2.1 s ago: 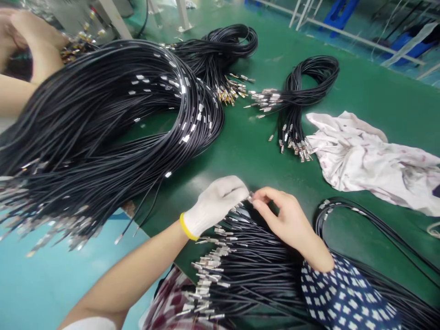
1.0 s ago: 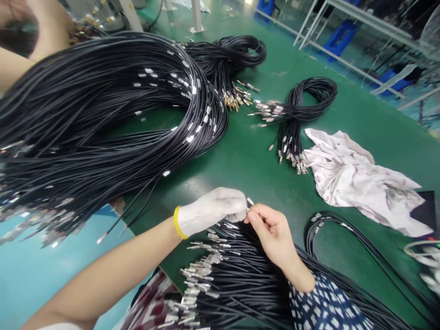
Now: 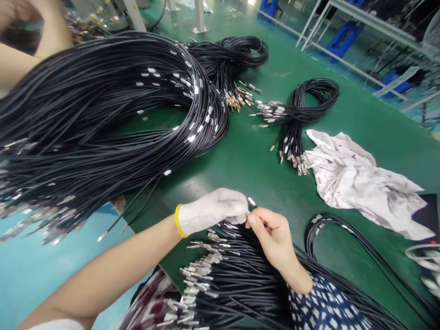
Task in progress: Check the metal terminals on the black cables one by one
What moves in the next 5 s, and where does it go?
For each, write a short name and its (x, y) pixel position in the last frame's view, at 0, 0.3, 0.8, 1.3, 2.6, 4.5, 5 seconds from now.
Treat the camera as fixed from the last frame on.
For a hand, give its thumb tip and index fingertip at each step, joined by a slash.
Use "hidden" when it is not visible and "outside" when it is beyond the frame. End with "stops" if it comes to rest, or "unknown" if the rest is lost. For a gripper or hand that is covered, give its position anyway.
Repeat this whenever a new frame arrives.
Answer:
thick bundle of black cables with silver terminals: (254, 280) (254, 280) (254, 280) (254, 280) (330, 313) outside hidden
left hand: (248, 210)/(239, 221) (251, 206)/(242, 221) (244, 203)/(245, 210) (259, 206)/(262, 201) (279, 321)/(297, 269) unknown
right hand: (247, 213)/(248, 234) (251, 211)/(244, 228) (255, 214)/(243, 222) (260, 209)/(250, 216) outside unknown

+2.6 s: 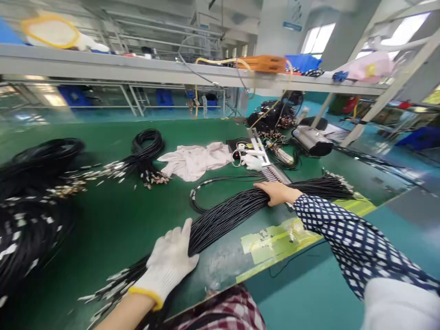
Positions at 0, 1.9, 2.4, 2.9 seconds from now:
thick bundle of black cables with silver terminals: (227, 217) (185, 181) (24, 37) (141, 209)
right hand: (270, 203)/(253, 184) (328, 153)/(330, 146) (187, 177)/(206, 176) (118, 273)/(103, 280)

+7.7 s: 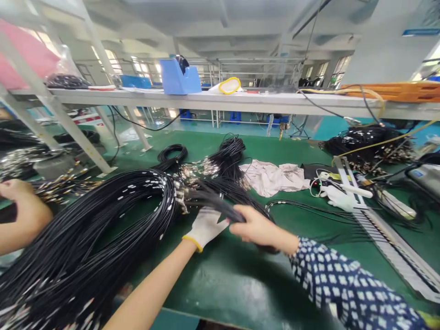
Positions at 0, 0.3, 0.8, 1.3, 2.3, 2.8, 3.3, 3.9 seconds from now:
bundle of black cables with yellow-banded terminals: (254, 215) (301, 185) (310, 215) (291, 233) (301, 251) (320, 290) (298, 289) (297, 290)
left hand: (225, 220)/(226, 209) (256, 225)/(251, 222) (298, 312)/(300, 303) (321, 252)/(319, 267) (268, 233)/(266, 212) (293, 291)/(278, 269) (274, 292)/(257, 265) (269, 296)/(256, 271)
right hand: (232, 232)/(227, 225) (279, 171)/(275, 163) (290, 197)/(292, 192) (301, 238)/(275, 232) outside unknown

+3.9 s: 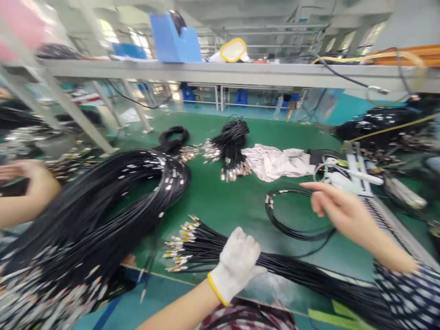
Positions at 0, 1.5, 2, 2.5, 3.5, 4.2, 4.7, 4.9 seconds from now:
bundle of black cables with yellow-banded terminals: (292, 269) (317, 248) (294, 243) (270, 235) (270, 233) stops
left hand: (265, 272)/(254, 249) (269, 245)/(264, 227) (243, 238)/(237, 227) (203, 249)/(200, 234) (201, 241)/(205, 239) (208, 234)/(213, 241) (208, 236)/(212, 244) (209, 235)/(211, 245)

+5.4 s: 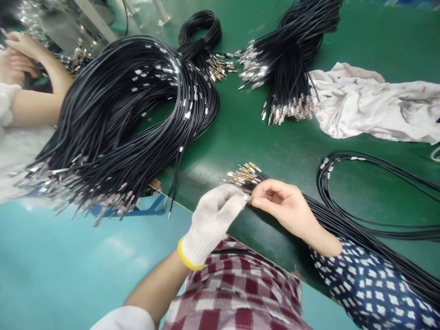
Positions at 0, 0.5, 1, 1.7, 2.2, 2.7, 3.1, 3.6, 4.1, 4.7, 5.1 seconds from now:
left hand: (236, 196)/(242, 204) (237, 196)/(238, 214) (240, 200)/(246, 209) (240, 200)/(242, 213) (252, 216)/(251, 218) (231, 205)/(238, 213) (235, 208)/(236, 219) (234, 210)/(236, 219) (235, 212)/(236, 219) (236, 204)/(238, 218) (235, 197)/(239, 203)
right hand: (250, 200)/(254, 201) (250, 210)/(247, 205) (254, 207)/(251, 212) (246, 205)/(251, 211) (251, 220)/(252, 219) (248, 221)/(254, 223) (245, 207)/(248, 224) (251, 217)/(249, 223) (246, 219)/(246, 224) (246, 215)/(246, 228) (245, 209)/(245, 222)

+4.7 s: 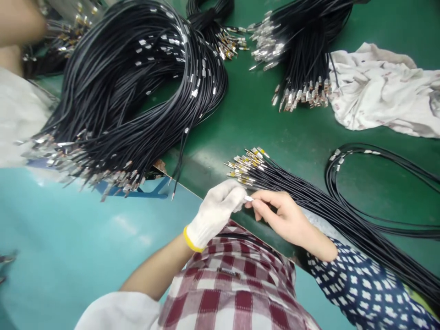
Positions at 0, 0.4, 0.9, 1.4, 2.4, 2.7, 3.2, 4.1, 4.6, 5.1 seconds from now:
single black cable with metal terminal: (253, 200) (251, 193) (246, 191) (245, 192) (300, 160) (310, 120) (280, 138) stops
left hand: (240, 189)/(241, 202) (240, 182)/(244, 189) (244, 184)/(248, 188) (247, 185)/(249, 191) (224, 183)/(229, 184) (217, 182)/(224, 183) (234, 188)/(232, 190) (231, 194)/(236, 205) (233, 195)/(234, 206) (238, 190)/(237, 204)
right hand: (250, 200)/(249, 213) (250, 194)/(248, 207) (249, 194)/(246, 200) (249, 192)/(252, 202) (293, 168)/(286, 161) (305, 126)/(300, 119) (248, 194)/(247, 191) (244, 205)/(241, 206) (239, 203)/(242, 213) (243, 198)/(246, 210)

